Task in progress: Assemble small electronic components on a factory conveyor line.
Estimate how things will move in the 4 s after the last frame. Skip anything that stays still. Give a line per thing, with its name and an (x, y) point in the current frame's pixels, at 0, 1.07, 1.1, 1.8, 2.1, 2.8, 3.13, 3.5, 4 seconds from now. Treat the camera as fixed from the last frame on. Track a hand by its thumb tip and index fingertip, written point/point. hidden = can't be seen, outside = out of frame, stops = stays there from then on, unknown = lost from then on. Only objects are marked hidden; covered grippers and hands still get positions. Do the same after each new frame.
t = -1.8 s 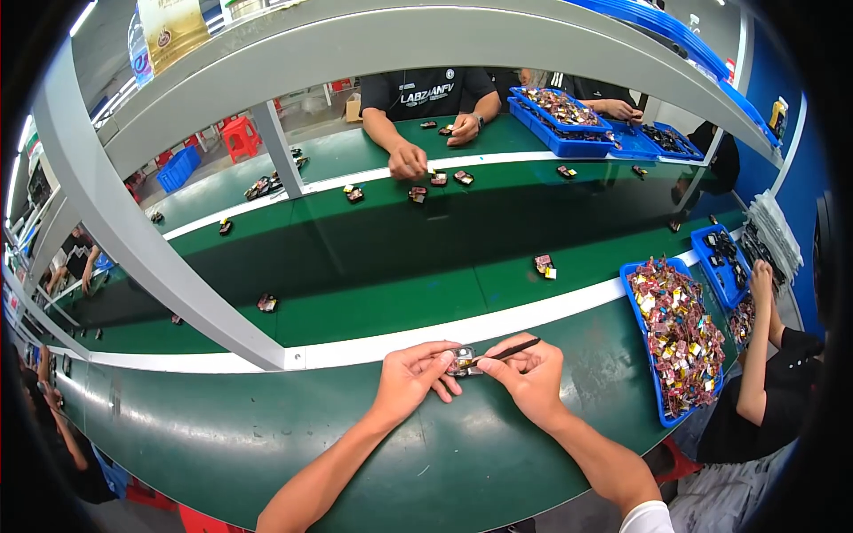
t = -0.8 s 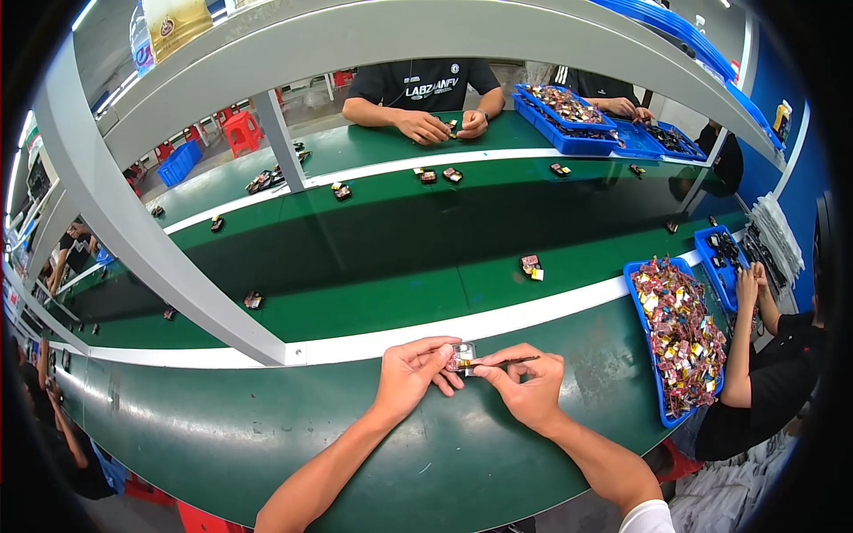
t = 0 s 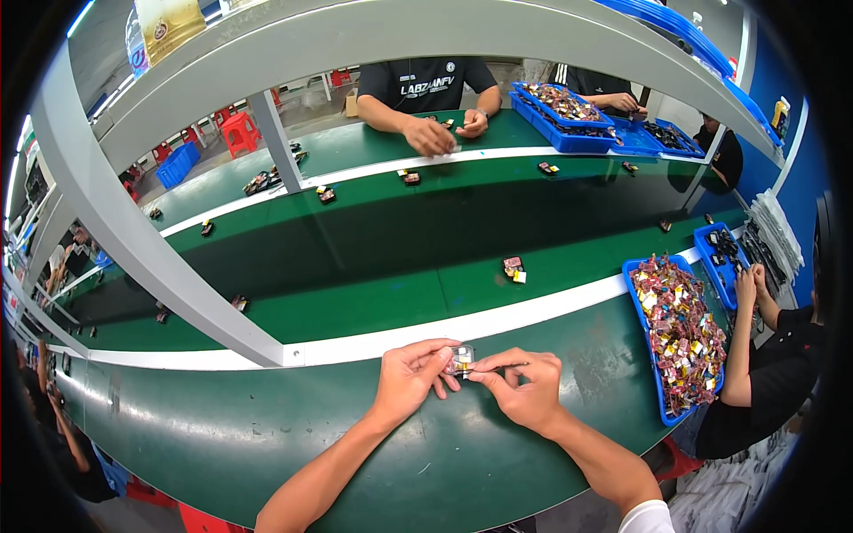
black tweezers: (501, 366) (496, 363) (493, 364) (484, 373) (484, 373) (505, 347) (510, 348) (512, 347) (518, 343)
small black electronic module with battery: (460, 361) (368, 284) (359, 283) (326, 294) stops
small black electronic module with battery: (514, 269) (514, 269) (514, 269) (516, 272) (514, 278) (465, 342) (476, 351) (480, 351) (490, 350)
left hand: (449, 352)/(459, 344) (368, 282)/(360, 280) (358, 277)/(349, 276) (476, 267)/(462, 263) (471, 273)/(462, 272) (443, 338)/(445, 331) (455, 344)/(457, 338) (461, 345)/(461, 337) (469, 349)/(470, 339)
right hand: (476, 371)/(483, 368) (481, 360)/(489, 356) (479, 360)/(486, 357) (471, 371)/(477, 365) (471, 372)/(477, 366) (488, 355)/(494, 348) (493, 354)/(501, 346) (495, 351)/(503, 345) (501, 349)/(505, 344)

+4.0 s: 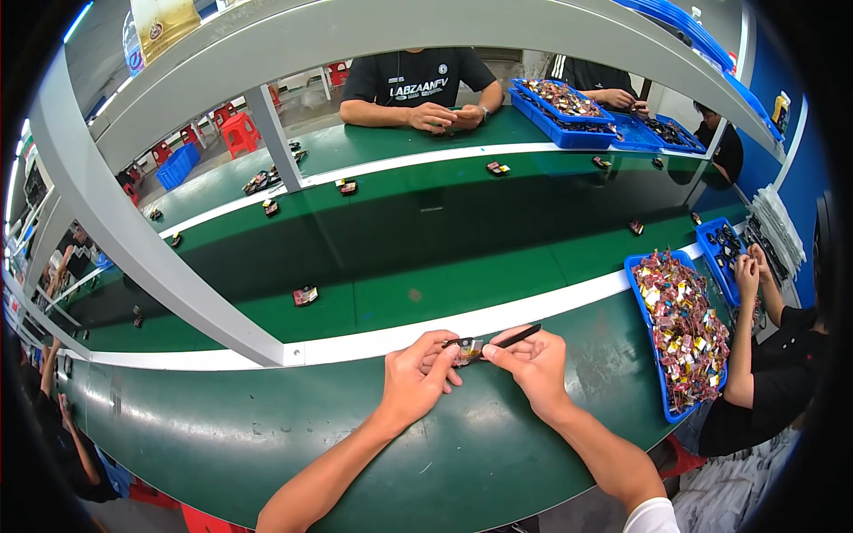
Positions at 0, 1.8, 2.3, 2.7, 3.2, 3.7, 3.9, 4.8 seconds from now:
black tweezers: (507, 342) (523, 355) (527, 348) (527, 355) (533, 357) (530, 368) (523, 371) (545, 350)
small black electronic module with battery: (465, 350) (484, 348) (488, 347) (490, 348) (498, 346) (497, 348) (495, 351) (474, 319)
left hand: (455, 348)/(457, 338) (467, 339)/(475, 335) (473, 340)/(479, 334) (477, 340)/(482, 334) (490, 342)/(493, 334) (489, 342)/(492, 336) (485, 344)/(486, 338) (461, 312)/(462, 310)
right hand: (489, 349)/(493, 343) (502, 356)/(507, 353) (506, 354)/(513, 347) (506, 358)/(513, 355) (515, 358)/(521, 353) (511, 364)/(519, 364) (507, 364)/(512, 368) (525, 351)/(531, 348)

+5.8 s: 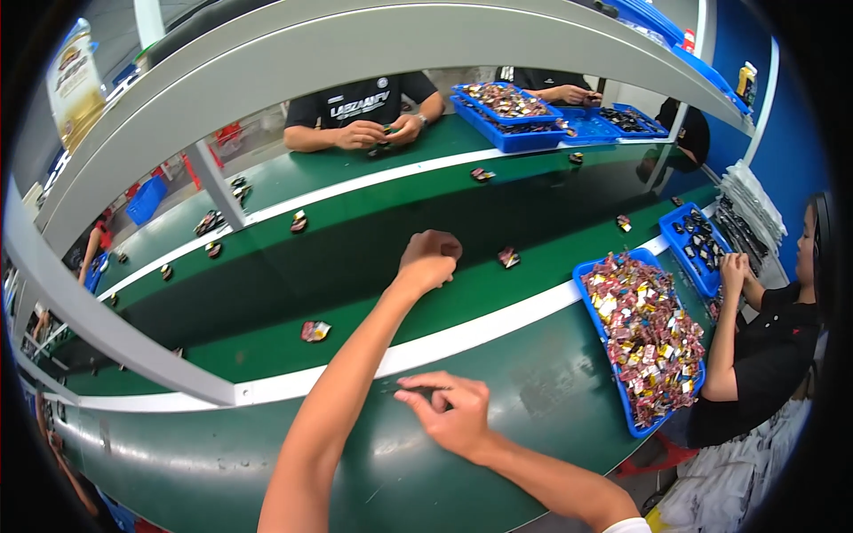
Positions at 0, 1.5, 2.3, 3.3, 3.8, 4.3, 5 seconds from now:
black tweezers: (421, 389) (431, 372) (438, 365) (442, 366) (442, 370) stops
small black electronic module with battery: (508, 257) (360, 387) (363, 384) stops
left hand: (451, 255)/(453, 255) (376, 361)/(380, 362) (382, 363)/(385, 362) (385, 366)/(393, 358) stops
right hand: (402, 392)/(408, 384) (414, 381)/(421, 372) (423, 370)/(430, 361) (423, 374)/(429, 364) unknown

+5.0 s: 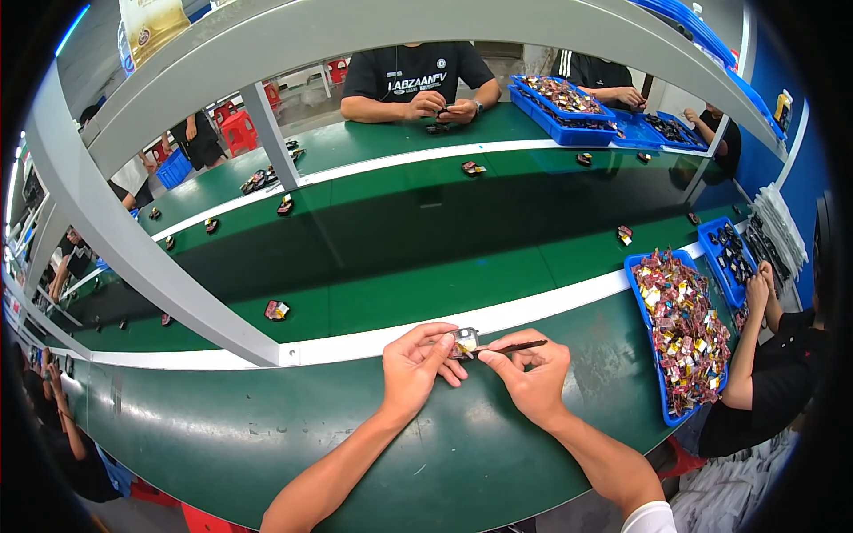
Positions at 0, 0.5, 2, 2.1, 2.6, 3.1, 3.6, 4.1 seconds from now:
black tweezers: (509, 348) (505, 350) hidden (500, 363) (493, 362) (480, 356) (466, 363) (464, 363)
small black electronic module with battery: (464, 342) (464, 343) (461, 349) (461, 349) (458, 350) (331, 288) stops
left hand: (450, 337)/(457, 328) (449, 336)/(456, 329) (459, 343)/(461, 334) (459, 343)/(461, 334) (457, 341)/(458, 334) (343, 263)/(337, 260) (562, 230)/(565, 219) (555, 243)/(553, 236)

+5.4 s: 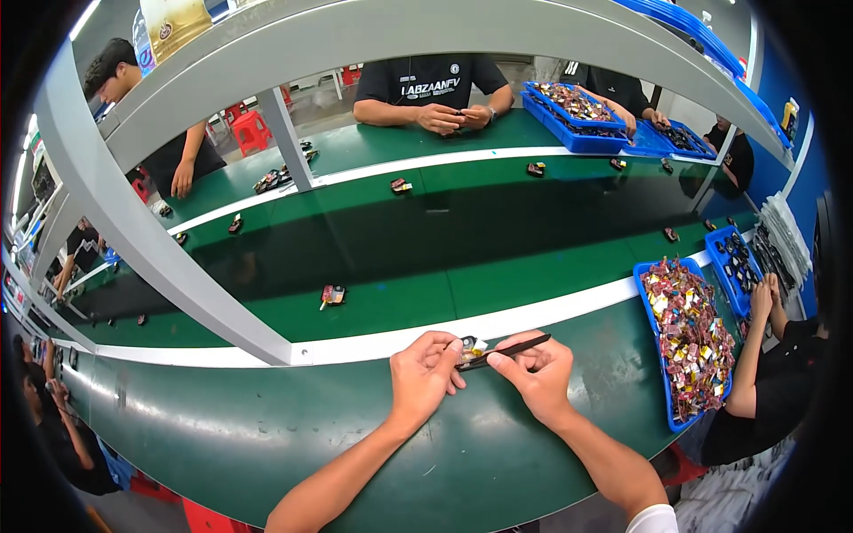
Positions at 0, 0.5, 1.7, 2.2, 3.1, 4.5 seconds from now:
black tweezers: (509, 350) (507, 350) (515, 347) (515, 351) (514, 353) (493, 377)
right hand: (495, 356)/(502, 347) (494, 355)/(501, 347) (500, 355)/(503, 347) (498, 357)/(505, 349) (495, 360)/(502, 353) (480, 373)/(486, 371)

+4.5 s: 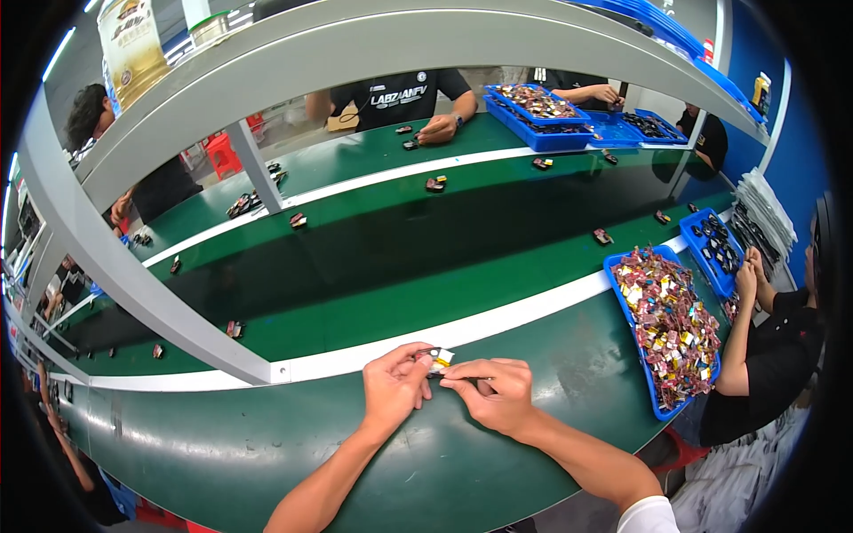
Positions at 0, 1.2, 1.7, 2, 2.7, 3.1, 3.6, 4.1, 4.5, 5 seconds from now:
black tweezers: (462, 380) (467, 370) (464, 371) (464, 371) (465, 374) (467, 374) (466, 374) (464, 372) (472, 359) (462, 359)
small black electronic module with battery: (437, 361) (275, 324) stops
left hand: (430, 359)/(434, 348) (432, 383)/(434, 378) (427, 383)/(427, 377) (426, 382)/(429, 376) (428, 385)/(429, 379) (428, 385)/(430, 380) (430, 386)/(431, 378) (431, 386)/(431, 379) (427, 376)/(419, 346) (499, 244)/(501, 245)
right hand: (449, 377)/(454, 374) (454, 376)/(459, 375) (453, 377)/(458, 376) (452, 378)/(460, 381) (451, 380)/(468, 391) (452, 379)/(482, 397) (452, 380)/(482, 397) (452, 380)/(478, 394) (459, 365)/(462, 359) (450, 364)/(453, 355)

